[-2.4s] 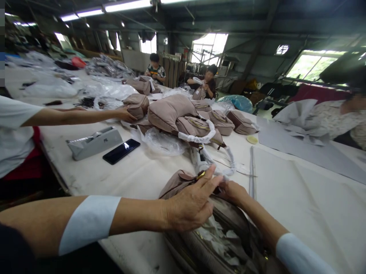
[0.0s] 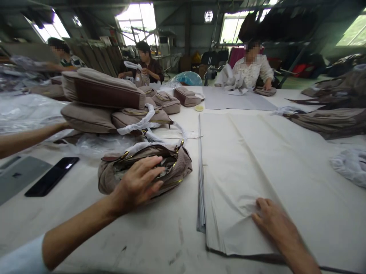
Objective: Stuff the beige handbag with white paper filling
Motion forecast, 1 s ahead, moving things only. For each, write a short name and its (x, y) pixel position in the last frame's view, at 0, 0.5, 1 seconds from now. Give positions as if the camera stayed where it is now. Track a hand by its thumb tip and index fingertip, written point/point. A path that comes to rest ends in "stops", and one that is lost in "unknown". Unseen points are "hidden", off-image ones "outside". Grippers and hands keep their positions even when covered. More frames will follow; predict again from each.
flat white paper sheet: (280, 183) (262, 174) (251, 165)
left hand: (162, 184)/(167, 172) (299, 271)/(284, 224) unknown
right hand: (254, 211)/(254, 207) (257, 200)/(257, 198) (242, 189)/(244, 184)

